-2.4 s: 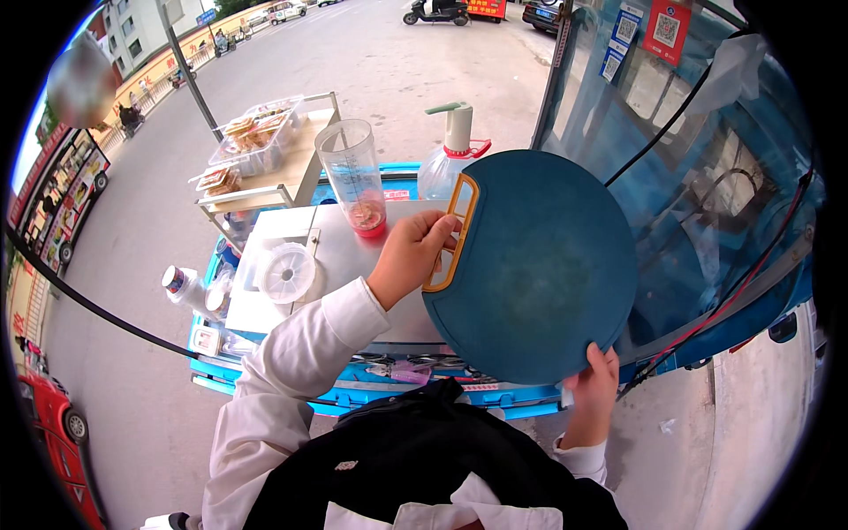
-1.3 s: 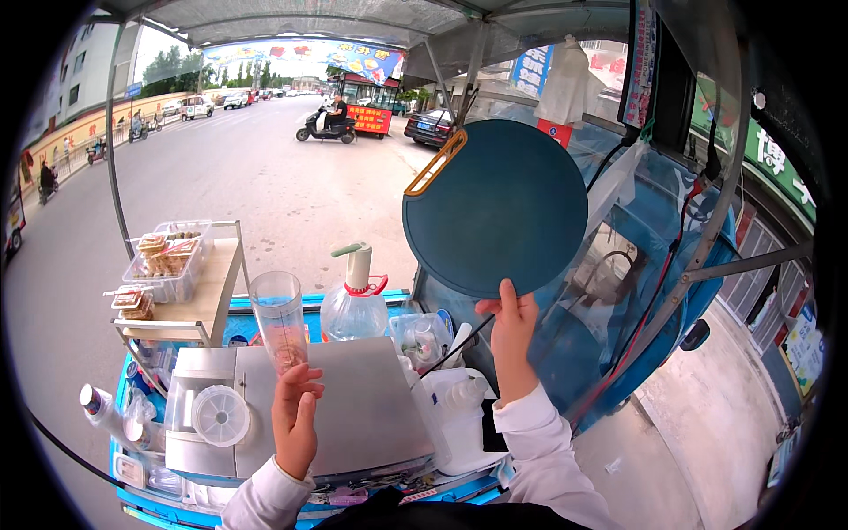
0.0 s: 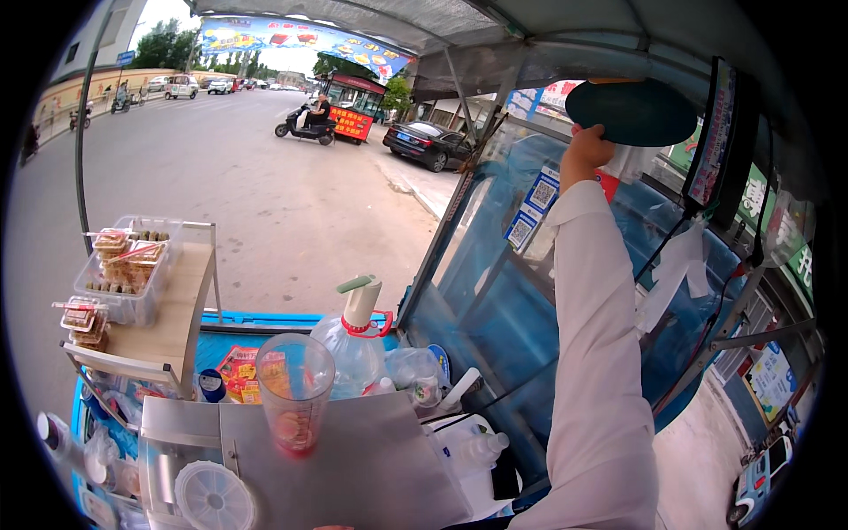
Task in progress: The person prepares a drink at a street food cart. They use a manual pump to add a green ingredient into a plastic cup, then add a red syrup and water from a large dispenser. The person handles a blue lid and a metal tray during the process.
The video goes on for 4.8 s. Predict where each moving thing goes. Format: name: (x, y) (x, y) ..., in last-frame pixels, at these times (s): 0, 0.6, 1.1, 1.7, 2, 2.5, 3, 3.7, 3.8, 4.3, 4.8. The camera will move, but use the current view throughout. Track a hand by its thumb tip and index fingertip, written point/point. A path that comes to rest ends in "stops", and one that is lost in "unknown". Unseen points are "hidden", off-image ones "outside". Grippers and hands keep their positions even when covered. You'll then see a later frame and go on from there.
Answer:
round teal cutting board with orange handle: (631, 113) (631, 128) (629, 119) (627, 134) (617, 138) (631, 149) (631, 149) hidden hidden hidden hidden
clear plastic measuring cup with red syrup: (295, 395) (295, 395) (295, 395) (295, 395) (295, 395) (295, 395) (276, 362) (301, 327) (306, 327) (313, 327) (295, 324)
left hand: outside outside outside/(350, 529) outside outside (339, 454)/(235, 413) (304, 385)/(248, 348) (310, 355)/(280, 324) (314, 356)/(286, 326) (327, 352)/(291, 323) (313, 346)/(279, 318)
right hand: (601, 126)/(593, 124) (598, 141)/(590, 138) (600, 133)/(593, 130) (596, 150)/(591, 148) (591, 160)/(583, 160) (454, 221)/(452, 212) (368, 323)/(373, 304) (361, 301)/(365, 273) (362, 299)/(366, 274) (361, 295)/(363, 275) (369, 423)/(381, 425)

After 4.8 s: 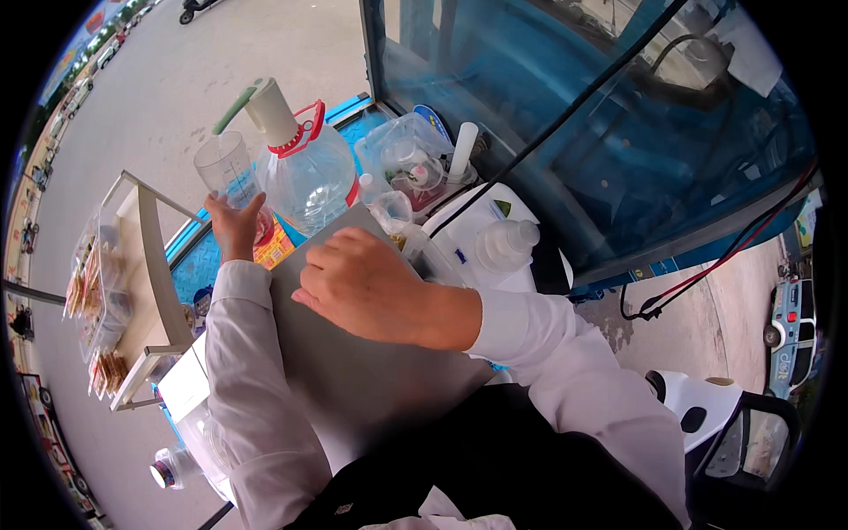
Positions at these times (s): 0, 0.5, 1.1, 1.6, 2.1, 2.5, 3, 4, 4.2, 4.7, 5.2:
clear plastic measuring cup with red syrup: (235, 183) (236, 177) (234, 180) (234, 180) (239, 176) (239, 176) (242, 173) (258, 167) stops
left hand: (267, 191)/(220, 189) (263, 184)/(219, 181) (261, 188)/(217, 182) (261, 188)/(219, 182) (266, 186)/(222, 182) (266, 185)/(223, 181) (267, 184)/(225, 179) (283, 183)/(233, 179) stops
right hand: (318, 287)/(336, 282) (540, 290)/(573, 269) (531, 280)/(566, 257) (530, 282)/(566, 257) (533, 283)/(568, 257) (576, 258)/(571, 255) (581, 262)/(576, 259) (362, 221)/(358, 211) (332, 190)/(349, 195) stops

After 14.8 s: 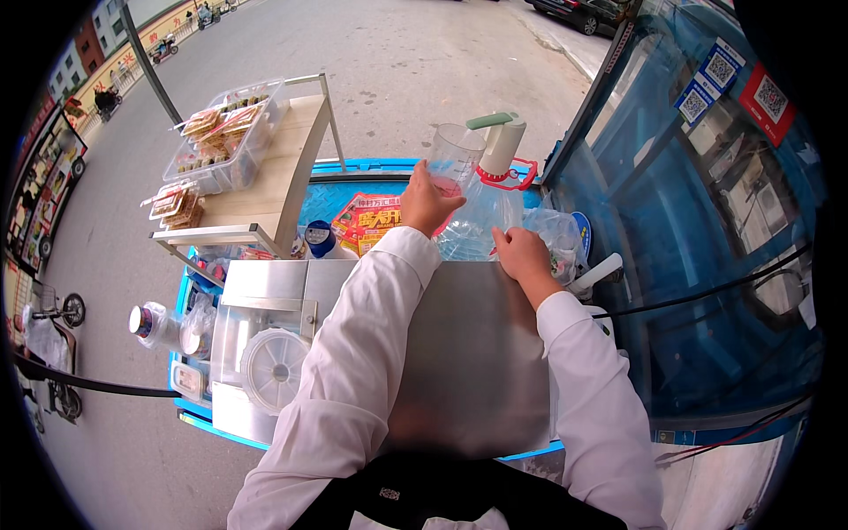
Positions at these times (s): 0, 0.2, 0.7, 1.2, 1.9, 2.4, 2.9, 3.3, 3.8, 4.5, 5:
clear plastic measuring cup with red syrup: (450, 170) (450, 170) (451, 170) (450, 170) (451, 170) (451, 170) (451, 170) (451, 170) (448, 171) (444, 171) (433, 174)
right hand: (495, 229)/(507, 245) (494, 229)/(506, 246) (495, 230)/(507, 245) (495, 230)/(506, 245) (496, 230)/(507, 245) (496, 230)/(507, 245) (496, 230)/(508, 245) (495, 230)/(507, 246) (495, 230)/(507, 246) (509, 231)/(505, 245) (491, 240)/(496, 229)

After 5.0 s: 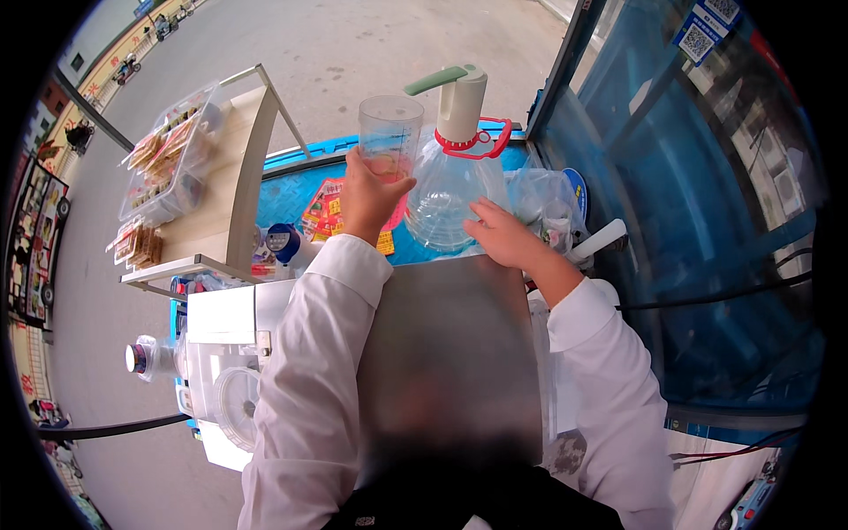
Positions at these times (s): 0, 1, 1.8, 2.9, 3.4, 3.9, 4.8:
clear plastic measuring cup with red syrup: (388, 154) (399, 150) (401, 150) stops
left hand: (410, 181)/(359, 148) (420, 184)/(371, 150) (421, 184)/(369, 148) (422, 185)/(371, 148) (426, 180)/(375, 148) (425, 173)/(392, 144) (419, 167)/(379, 146)
right hand: (467, 223)/(473, 206) (493, 194)/(495, 172) (468, 99)/(478, 64) (470, 102)/(482, 63) (424, 159)/(450, 128) (391, 169)/(440, 128) (388, 163)/(433, 133)

